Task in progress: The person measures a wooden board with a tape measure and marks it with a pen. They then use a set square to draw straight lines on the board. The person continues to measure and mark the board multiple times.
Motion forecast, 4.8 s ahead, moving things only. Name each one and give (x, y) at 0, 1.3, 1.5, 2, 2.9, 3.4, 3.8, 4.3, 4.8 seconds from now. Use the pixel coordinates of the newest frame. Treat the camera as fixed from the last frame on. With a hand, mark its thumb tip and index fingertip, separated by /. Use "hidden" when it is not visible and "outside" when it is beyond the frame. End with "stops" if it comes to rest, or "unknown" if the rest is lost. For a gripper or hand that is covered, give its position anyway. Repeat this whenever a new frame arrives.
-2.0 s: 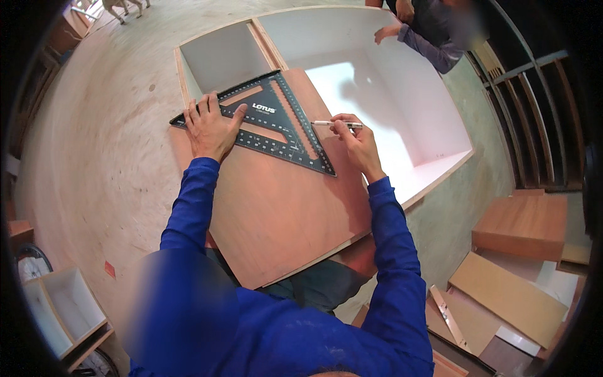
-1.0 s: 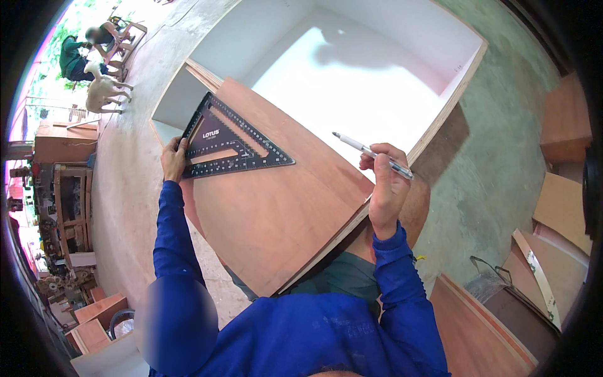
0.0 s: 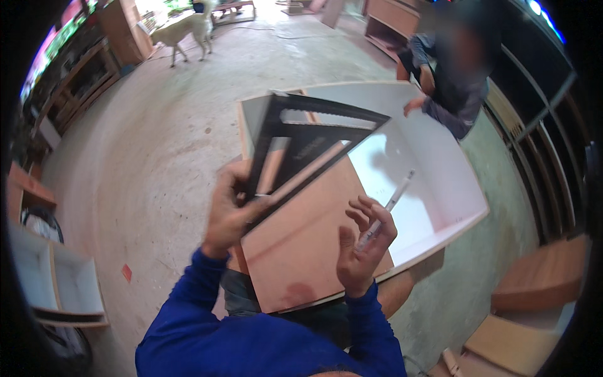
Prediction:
black triangular set square: (303, 146) (287, 241) (274, 243) (309, 207) (303, 178) (301, 183) stops
white pen: (385, 211) (314, 241) (307, 244) (186, 195) (239, 236) (249, 235) stops
left hand: (267, 198)/(255, 179) (283, 190)/(279, 173) (267, 186)/(257, 174) (196, 186)/(205, 187) (252, 230)/(240, 220) (271, 232)/(245, 219) (278, 230)/(245, 214) (272, 228)/(249, 214) (270, 228)/(252, 216)
right hand: (338, 228)/(372, 207) (326, 224)/(301, 200) (316, 225)/(289, 198) (322, 145)/(308, 138) (290, 142)/(283, 141) stops

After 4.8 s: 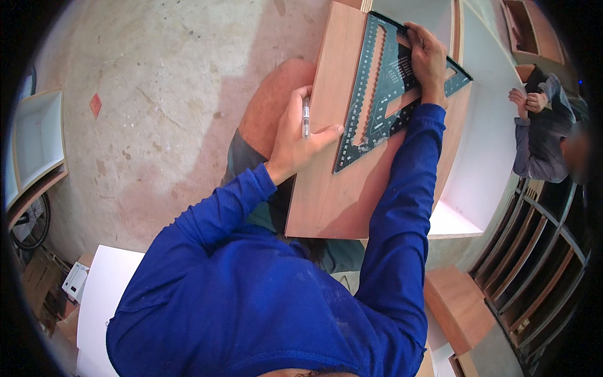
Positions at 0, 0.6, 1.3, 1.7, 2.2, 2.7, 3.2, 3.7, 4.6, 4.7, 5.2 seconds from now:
white pen: (306, 115) (306, 117) (308, 117) (307, 117) (307, 116) (307, 115) (259, 37) (329, 23) (341, 13) (342, 16) (327, 81)
left hand: (342, 129)/(318, 91) (342, 128)/(319, 91) (343, 130)/(318, 92) (343, 129)/(319, 91) (342, 129)/(318, 91) (342, 128)/(318, 90) (274, 23)/(275, 16) (347, 17)/(350, 12) (356, 12)/(356, 9) (357, 15)/(356, 11) (340, 79)/(341, 72)
right hand: (410, 30)/(406, 22) (410, 30)/(407, 22) (410, 31)/(407, 24) (410, 31)/(406, 23) (409, 30)/(406, 23) (407, 30)/(404, 24) (401, 28)/(401, 25) (396, 26)/(398, 27) stops

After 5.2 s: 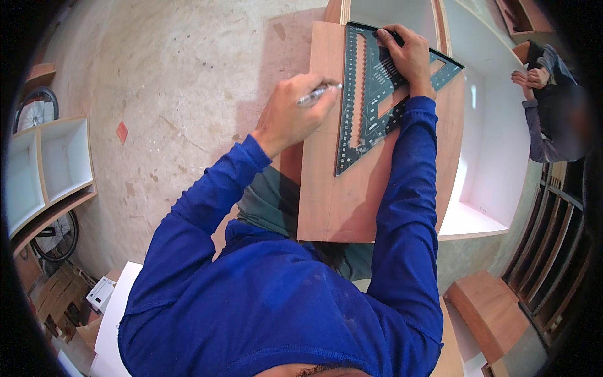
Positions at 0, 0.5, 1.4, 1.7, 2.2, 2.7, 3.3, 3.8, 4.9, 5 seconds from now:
black triangular set square: (382, 86) (381, 86) (481, 168) (474, 270) (403, 304) (435, 306) (487, 275) (451, 279) (403, 257) (403, 257)
white pen: (319, 93) (307, 117) (237, 97) (258, 86) (278, 82) (313, 90) (291, 88) (295, 103) (322, 117) (328, 120)
left hand: (330, 89)/(331, 83) (317, 113)/(322, 104) (238, 81)/(255, 75) (266, 71)/(278, 63) (294, 74)/(297, 59) (335, 87)/(336, 68) (312, 83)/(313, 65) (314, 99)/(321, 81) (340, 121)/(347, 106) (345, 123)/(352, 108)
right hand: (378, 30)/(382, 29) (381, 29)/(384, 29) (532, 164)/(534, 156) (498, 291)/(498, 285) (400, 305)/(400, 300) (427, 321)/(424, 315) (471, 307)/(481, 306) (427, 271)/(433, 279) (381, 230)/(382, 232) (378, 231)/(380, 234)

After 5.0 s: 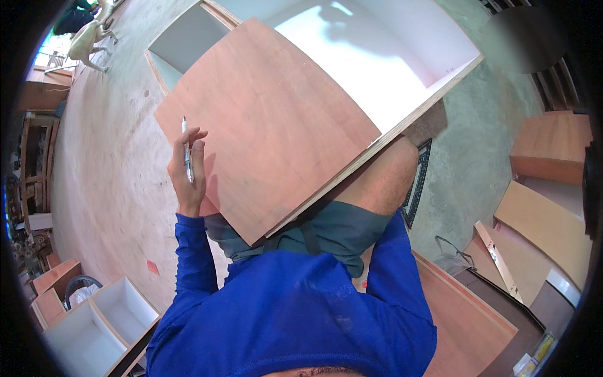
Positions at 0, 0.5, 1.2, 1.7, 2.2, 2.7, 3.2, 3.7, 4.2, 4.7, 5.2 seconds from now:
black triangular set square: (418, 181) (412, 195) stops
white pen: (187, 150) (192, 146) (222, 151) (215, 142) (209, 171) (193, 211) (215, 216) (222, 214) (223, 214) (223, 214) (215, 212)
tape measure with yellow blade: hidden hidden (386, 204) (276, 149) (240, 176) (259, 166) (285, 154) (291, 150) stops
left hand: (197, 141)/(196, 129) (202, 137)/(201, 125) (226, 143)/(240, 121) (244, 158)/(241, 117) (225, 169)/(223, 155) (204, 203)/(205, 204) (224, 206)/(221, 208) (233, 204)/(228, 210) (234, 204)/(228, 210) (234, 205)/(228, 210) (227, 202)/(223, 205)
right hand: (393, 182)/(400, 182) (382, 223)/(390, 228) (392, 209)/(391, 185) (256, 175)/(279, 123) (232, 199)/(232, 147) (262, 179)/(248, 154) (283, 163)/(279, 146) (291, 158)/(285, 140) (294, 160)/(290, 140) (292, 158)/(291, 139) (292, 156)/(292, 139)

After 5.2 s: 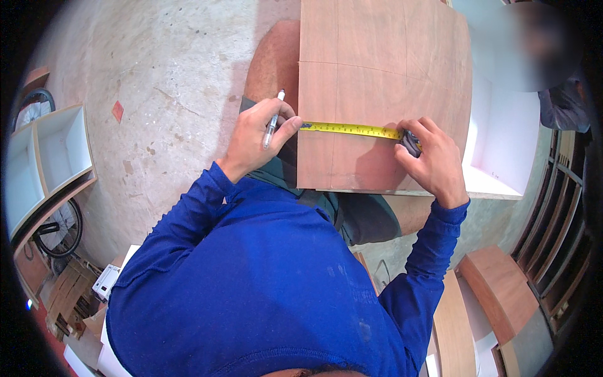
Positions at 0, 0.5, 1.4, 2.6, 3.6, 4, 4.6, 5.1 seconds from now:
white pen: (273, 119) (276, 120) (276, 121) (275, 91) (401, 65) (396, 25) (399, 28) (402, 31)
tape measure with yellow blade: (410, 143) (410, 143) (410, 143) (408, 183) (394, 187) (395, 216) stops
left hand: (298, 121)/(288, 119) (301, 125)/(290, 118) (302, 126)/(289, 123) (306, 104)/(302, 84) (392, 77)/(400, 72) (391, 37)/(399, 34) (397, 48)/(405, 38) (399, 57)/(406, 43)
right hand: (402, 147)/(405, 130) (402, 148)/(404, 128) (401, 148)/(403, 128) (398, 183)/(402, 165) (395, 173)/(396, 168) (390, 206)/(393, 198) (386, 206)/(387, 199) (386, 204)/(386, 200)

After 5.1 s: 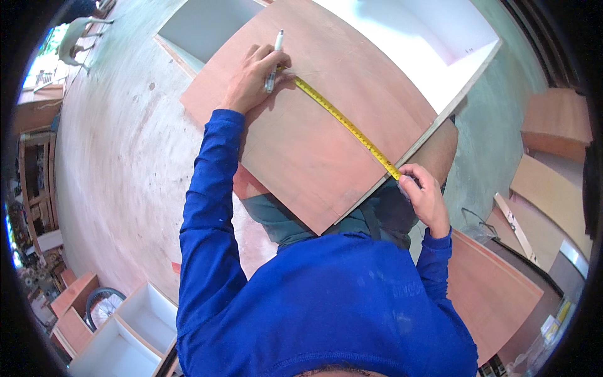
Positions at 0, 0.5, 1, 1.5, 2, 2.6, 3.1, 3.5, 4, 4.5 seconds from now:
white pen: (274, 61) (281, 60) (282, 61) (280, 61) (279, 64) (289, 75) stops
tape measure with yellow blade: (408, 187) (407, 189) (409, 193) (409, 194) (418, 206) (424, 218) (424, 221) (424, 222) (423, 222) (415, 211)
left hand: (295, 78)/(286, 64) (303, 82)/(291, 66) (304, 80)/(293, 65) (299, 75)/(291, 64) (294, 75)/(293, 66) (306, 86)/(302, 76) stops
right hand: (402, 179)/(402, 175) (404, 175)/(401, 175) (405, 173)/(398, 176) (406, 174)/(399, 177) (414, 187)/(407, 192) (420, 205)/(412, 207) (414, 210)/(407, 211) (414, 210)/(406, 211) (414, 208)/(407, 210) (407, 198)/(402, 199)

